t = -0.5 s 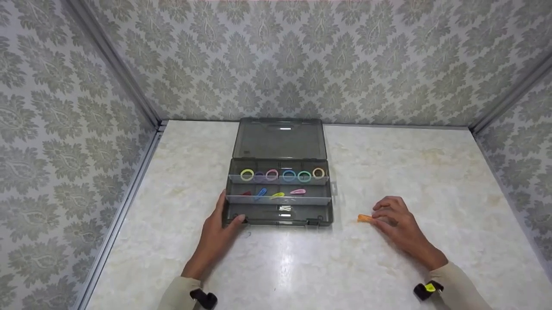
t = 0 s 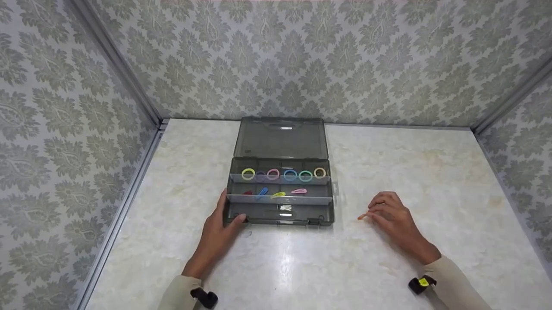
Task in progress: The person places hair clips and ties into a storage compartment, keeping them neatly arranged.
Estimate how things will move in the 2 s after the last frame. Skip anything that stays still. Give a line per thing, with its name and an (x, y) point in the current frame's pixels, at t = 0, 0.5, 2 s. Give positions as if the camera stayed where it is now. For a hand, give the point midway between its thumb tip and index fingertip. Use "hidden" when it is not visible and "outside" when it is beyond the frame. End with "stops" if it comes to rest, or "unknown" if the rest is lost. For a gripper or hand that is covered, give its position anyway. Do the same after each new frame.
orange hair clip: (363, 216) (355, 204) (319, 193)
right hand: (363, 214) (354, 201) (316, 190)

